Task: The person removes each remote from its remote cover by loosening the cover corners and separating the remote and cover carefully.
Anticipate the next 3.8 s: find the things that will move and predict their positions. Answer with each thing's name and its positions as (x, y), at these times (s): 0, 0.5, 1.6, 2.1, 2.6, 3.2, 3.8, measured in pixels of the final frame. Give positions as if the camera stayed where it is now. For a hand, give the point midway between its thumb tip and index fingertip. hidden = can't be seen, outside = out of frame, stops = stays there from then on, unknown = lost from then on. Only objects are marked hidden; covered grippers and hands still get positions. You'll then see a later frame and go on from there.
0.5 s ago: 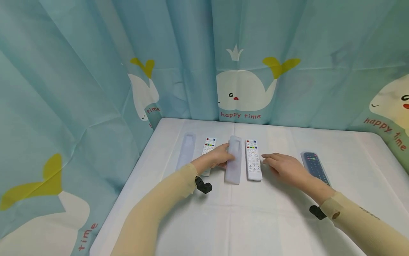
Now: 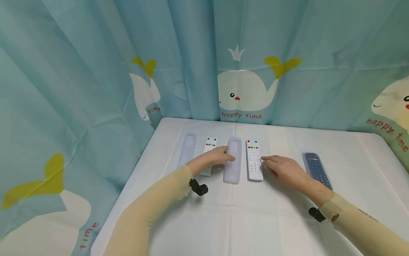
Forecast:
left hand: (231, 154) (237, 150) (284, 178) (297, 179) (309, 176) (316, 178) (308, 171)
right hand: (266, 168) (272, 165) (308, 148) (322, 153) (325, 163) (325, 165) (319, 165)

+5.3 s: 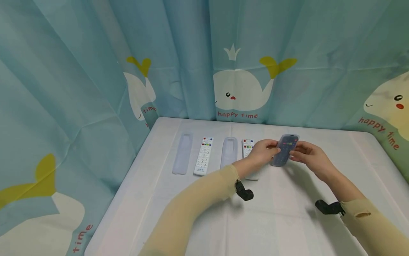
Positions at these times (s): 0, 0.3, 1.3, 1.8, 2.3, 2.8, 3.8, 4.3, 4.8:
black remote: (284, 150) (285, 149) (287, 155) (289, 164) (290, 168) (290, 173) (283, 169) (282, 165) (282, 163)
short translucent remote cover: (284, 151) (284, 150) (287, 155) (290, 165) (290, 169) (291, 175) (283, 171) (282, 167) (282, 164)
left hand: (281, 147) (281, 146) (280, 156) (284, 163) (284, 167) (286, 172) (278, 160) (279, 155) (281, 154)
right hand: (291, 149) (289, 149) (289, 156) (290, 163) (293, 159) (290, 163) (288, 159) (288, 155) (289, 154)

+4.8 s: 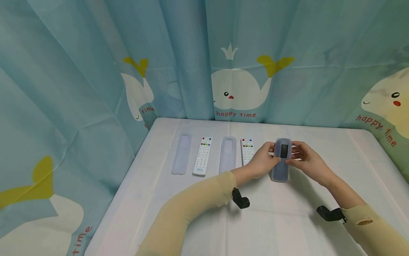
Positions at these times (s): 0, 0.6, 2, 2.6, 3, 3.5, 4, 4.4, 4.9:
left hand: (280, 152) (282, 152) (283, 152) (283, 153) (282, 152) (283, 153) (282, 143) stops
right hand: (288, 152) (290, 143) (288, 140) (284, 144) (288, 144) (289, 148) stops

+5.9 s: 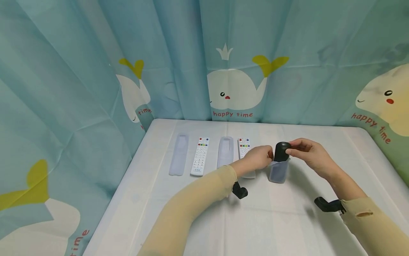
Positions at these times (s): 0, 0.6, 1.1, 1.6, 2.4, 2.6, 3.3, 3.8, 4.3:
left hand: (271, 159) (271, 154) (270, 150) (286, 160) (288, 168) (283, 163) (273, 159) (271, 163) (283, 161)

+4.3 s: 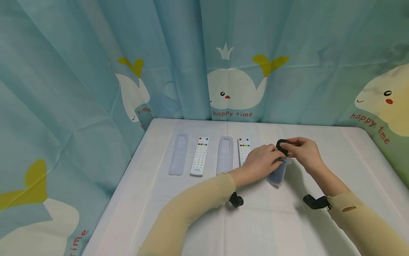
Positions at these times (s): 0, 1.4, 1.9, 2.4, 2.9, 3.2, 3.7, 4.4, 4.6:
black remote: (280, 159) (278, 157) (279, 158) (278, 157) (281, 149) (280, 146) (279, 151) (278, 157) (278, 156)
left hand: (283, 161) (269, 157) (269, 162) (272, 160) (285, 160) (285, 163) (278, 160) (267, 162) (267, 162)

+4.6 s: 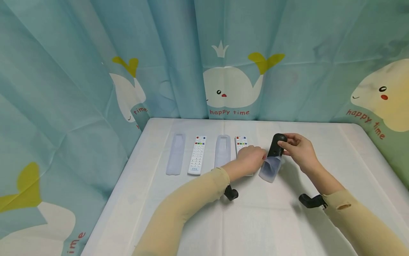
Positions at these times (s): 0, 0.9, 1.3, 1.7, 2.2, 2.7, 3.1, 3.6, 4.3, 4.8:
black remote: (275, 154) (279, 138) (276, 137) (275, 137) (272, 138) (274, 139) (275, 140) (272, 140) stops
short translucent remote cover: (270, 169) (274, 153) (270, 154) (266, 157) (265, 157) (266, 161) (265, 166) (264, 167) (263, 166) (261, 169)
left hand: (264, 160) (268, 150) (263, 156) (264, 157) (266, 155) (265, 159) (266, 163) (266, 162) stops
right hand: (282, 138) (289, 122) (286, 120) (283, 122) (281, 123) (282, 124) (282, 124) (277, 127) stops

